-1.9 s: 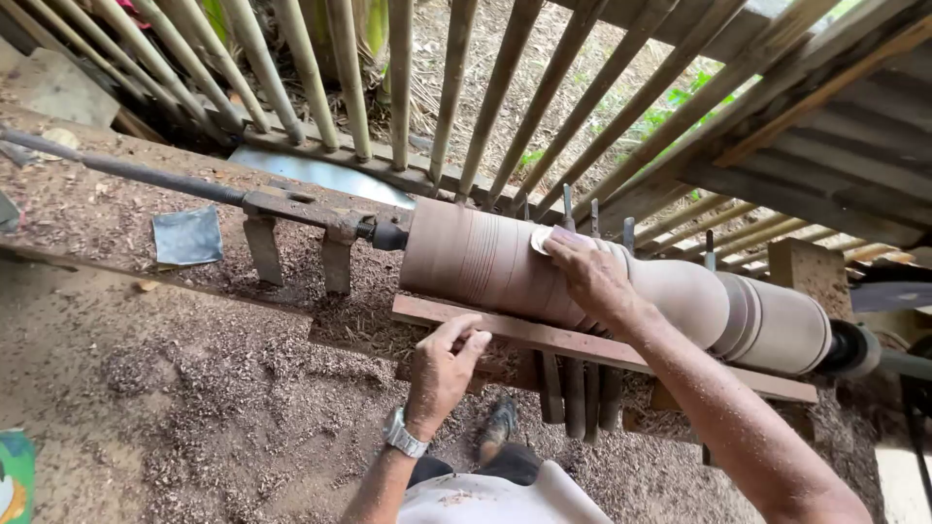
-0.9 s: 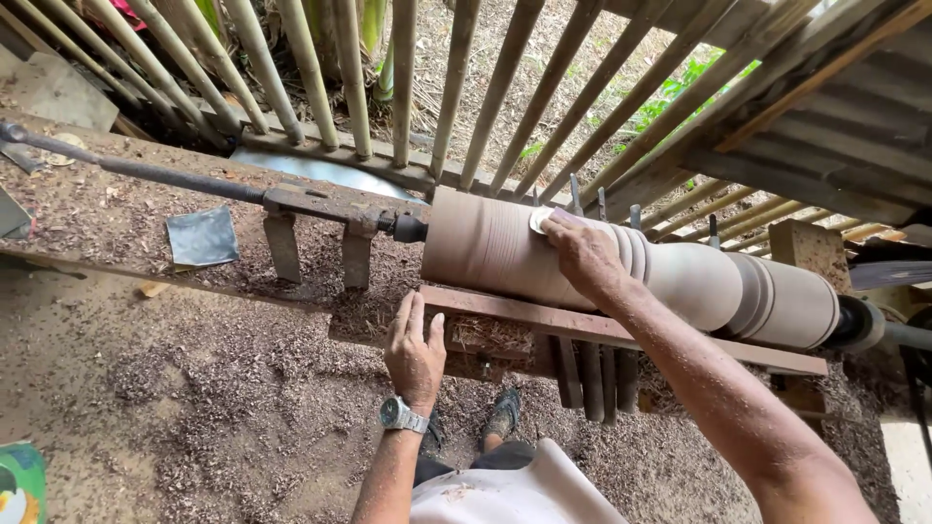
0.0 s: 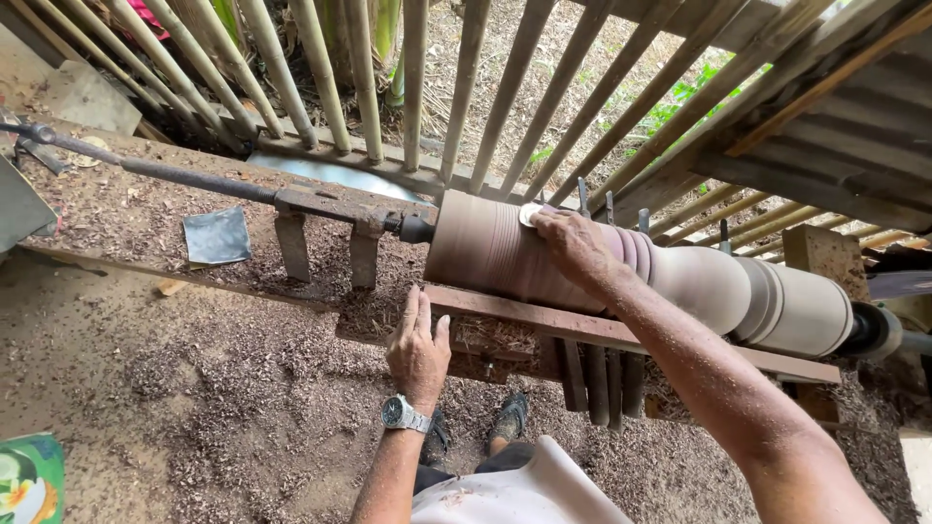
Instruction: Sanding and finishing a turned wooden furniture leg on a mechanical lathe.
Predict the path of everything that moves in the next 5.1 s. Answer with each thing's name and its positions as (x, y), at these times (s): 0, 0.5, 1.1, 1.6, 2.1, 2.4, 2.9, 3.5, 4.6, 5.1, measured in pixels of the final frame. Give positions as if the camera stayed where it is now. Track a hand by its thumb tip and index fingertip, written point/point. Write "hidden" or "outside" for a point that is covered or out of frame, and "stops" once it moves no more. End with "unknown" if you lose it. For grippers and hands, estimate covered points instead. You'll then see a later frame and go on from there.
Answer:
small folded piece of sandpaper: (534, 215) (537, 216) (517, 214) (495, 209) (482, 215) (549, 234) (559, 277) (569, 265) (510, 213) (514, 214)
left hand: (445, 319)/(421, 295) (446, 320)/(421, 294) (449, 322)/(422, 296) (447, 323)/(420, 297) (448, 323)/(420, 296) (452, 313)/(429, 290) (547, 281)/(552, 270) (545, 251)/(572, 265) (484, 303)/(478, 303) (492, 309)/(482, 302)
right hand: (551, 225)/(530, 219) (557, 229)/(533, 218) (534, 227)/(516, 224) (515, 218)/(495, 216) (500, 214)/(481, 219) (560, 236)/(545, 227) (585, 272)/(566, 258) (588, 298)/(577, 265) (528, 234)/(504, 215) (534, 233)/(510, 214)

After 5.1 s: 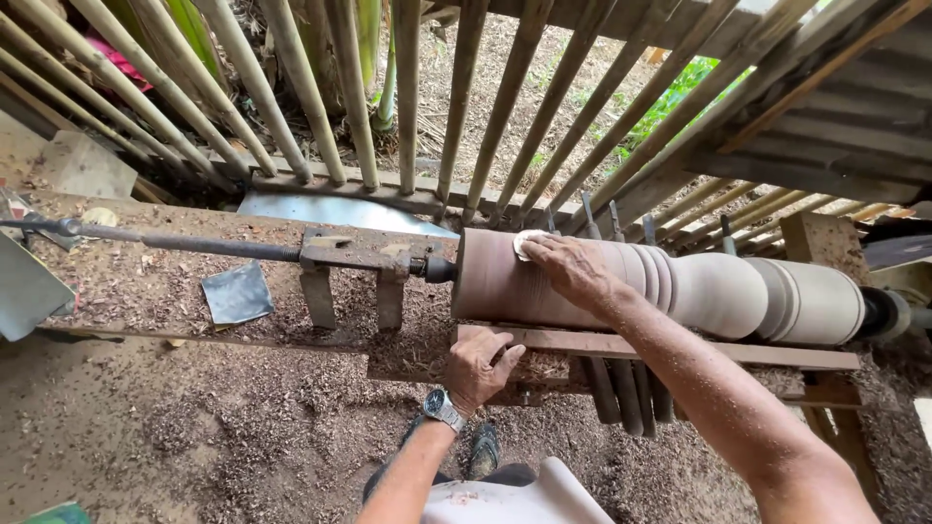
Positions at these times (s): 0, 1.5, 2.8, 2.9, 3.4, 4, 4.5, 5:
small folded piece of sandpaper: (529, 245) (604, 219) (561, 225) (563, 225) (552, 227) (552, 228) (549, 227) (559, 229)
left hand: (520, 345)/(509, 338) (519, 324)/(517, 323) (557, 226)/(553, 224) (557, 226)/(552, 225) (550, 228)/(545, 230) (540, 225)/(543, 227) (537, 226)/(540, 229) (548, 230)/(549, 232)
right hand: (550, 261)/(524, 245) (603, 219)/(592, 205) (547, 254)/(543, 246) (546, 253)/(544, 246) (541, 255)/(540, 252) (540, 254)/(533, 245) (532, 252)/(529, 247) (541, 255)/(541, 253)

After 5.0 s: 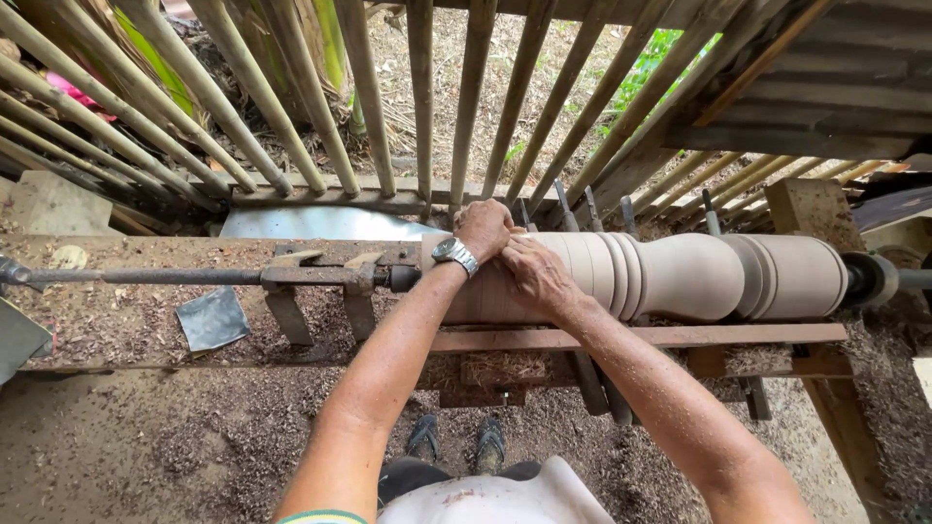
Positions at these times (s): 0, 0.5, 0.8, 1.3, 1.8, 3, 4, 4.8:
small folded piece of sandpaper: (517, 231) (526, 233) (507, 240) (514, 240) (529, 239) (547, 243) (545, 241) (554, 239)
left hand: (510, 232)/(512, 234) (523, 234)/(519, 234) (501, 234)/(500, 240) (507, 233)/(508, 236) (517, 234)/(522, 236) (543, 234)/(540, 234) (550, 238)/(525, 249) (549, 229)/(531, 238)
right hand: (497, 262)/(498, 259) (502, 263)/(502, 260) (490, 267)/(484, 262) (500, 270)/(492, 265) (518, 271)/(506, 261) (533, 266)/(525, 258) (544, 263)/(531, 249) (550, 263)/(538, 245)

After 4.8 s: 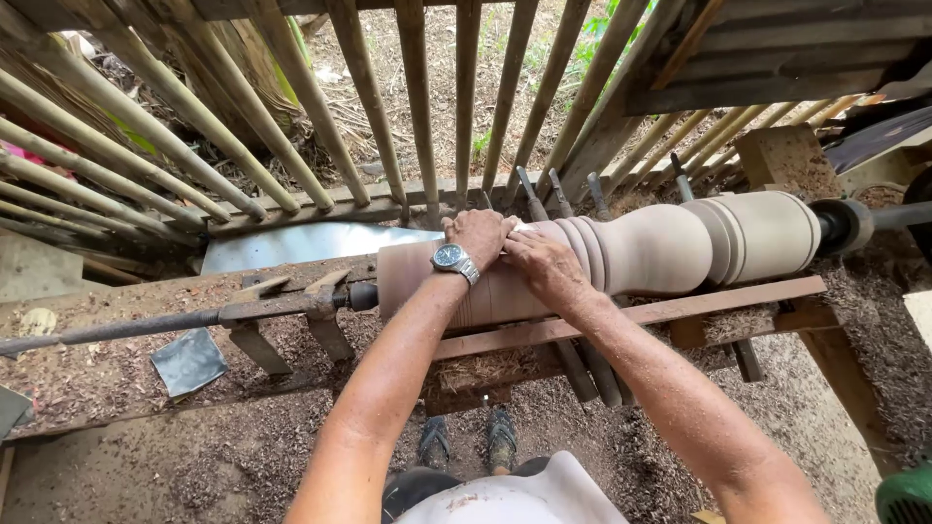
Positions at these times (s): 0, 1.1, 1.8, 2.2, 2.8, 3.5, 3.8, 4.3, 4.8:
small folded piece of sandpaper: (520, 230) (529, 231) (549, 224) (547, 225) (525, 230) (505, 240) (489, 241) (519, 233) (556, 215)
left hand: (515, 220)/(500, 230) (522, 222)/(506, 233) (542, 218)/(523, 226) (543, 218)/(524, 226) (523, 223)/(504, 234) (496, 231)/(480, 249) (479, 236)/(463, 253) (510, 225)/(492, 236) (537, 185)/(519, 216)
right hand: (516, 258)/(501, 240) (523, 261)/(508, 242) (534, 255)/(528, 240) (534, 252)/(527, 237) (512, 261)/(506, 247) (493, 268)/(482, 252) (482, 271)/(466, 252) (514, 264)/(504, 250) (564, 232)/(557, 224)

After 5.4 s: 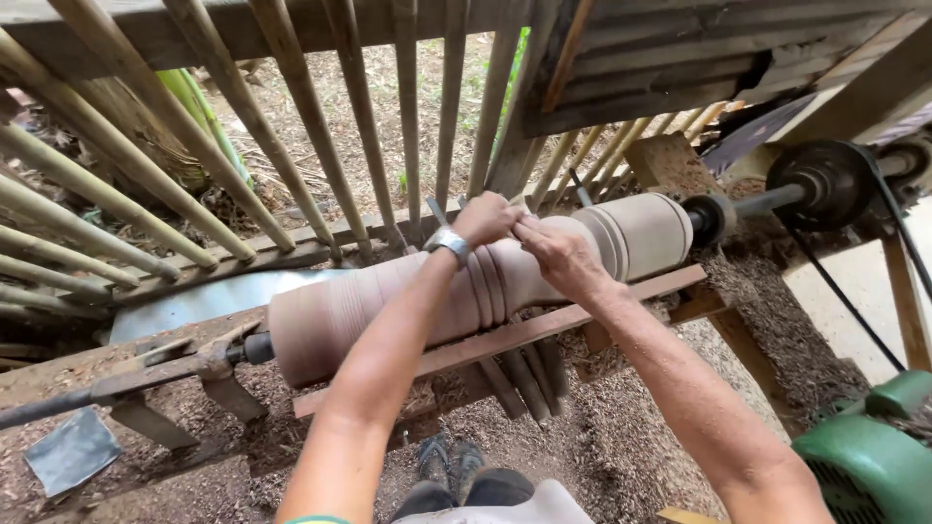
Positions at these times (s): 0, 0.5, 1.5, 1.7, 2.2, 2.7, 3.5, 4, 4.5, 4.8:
small folded piece of sandpaper: (521, 217) (517, 236) (533, 238) (532, 240) (530, 242) (532, 242) (534, 237) hidden hidden hidden
left hand: (522, 210)/(511, 229) (498, 238)/(491, 238) (540, 234)/(519, 241) (540, 235)/(519, 243) (538, 236)/(514, 247) (537, 237)/(513, 247) (539, 232)/(516, 246) (546, 228)/(525, 248) (551, 221)/(537, 240) (553, 229)/(538, 241)
right hand: (534, 240)/(512, 217) (529, 253)/(502, 241) (516, 267)/(503, 265) (517, 268)/(502, 264) (518, 269)/(498, 264) (519, 273)/(497, 265) (529, 269)/(516, 268) (530, 263)/(526, 267) (537, 264)/(537, 265) (530, 264)/(525, 268)

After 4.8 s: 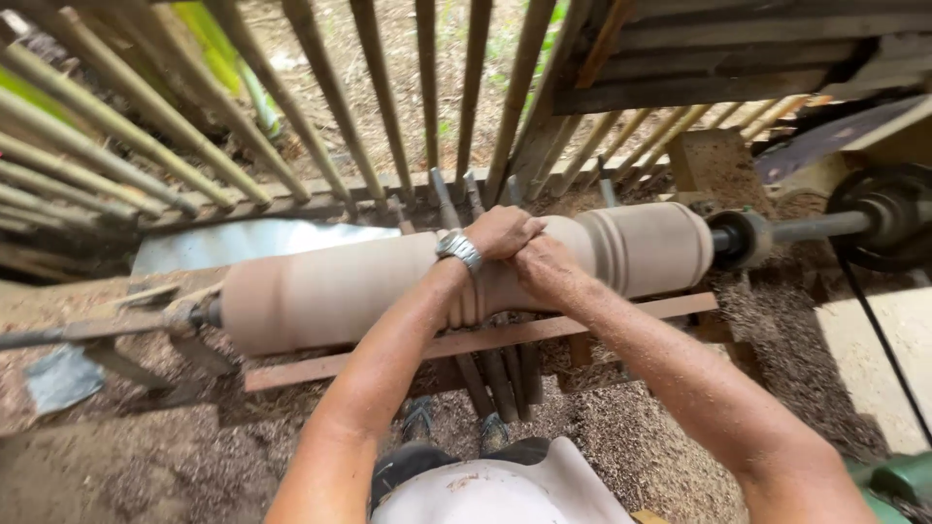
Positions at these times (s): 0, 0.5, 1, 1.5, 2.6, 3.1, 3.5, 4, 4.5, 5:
left hand: (541, 224)/(525, 233) (540, 221)/(530, 235) (550, 218)/(539, 236) (543, 224)/(529, 241) (553, 221)/(548, 226) (569, 218)/(560, 224) (576, 220)/(568, 225) (531, 223)/(522, 230) (546, 220)/(537, 227) (573, 219)/(557, 224)
right hand: (510, 258)/(506, 261) (513, 265)/(509, 262) (521, 265)/(515, 261) (514, 273)/(512, 271) (527, 260)/(524, 259) (543, 252)/(529, 248) (551, 253)/(538, 252) (514, 265)/(504, 258) (522, 258)/(512, 254) (546, 247)/(529, 244)

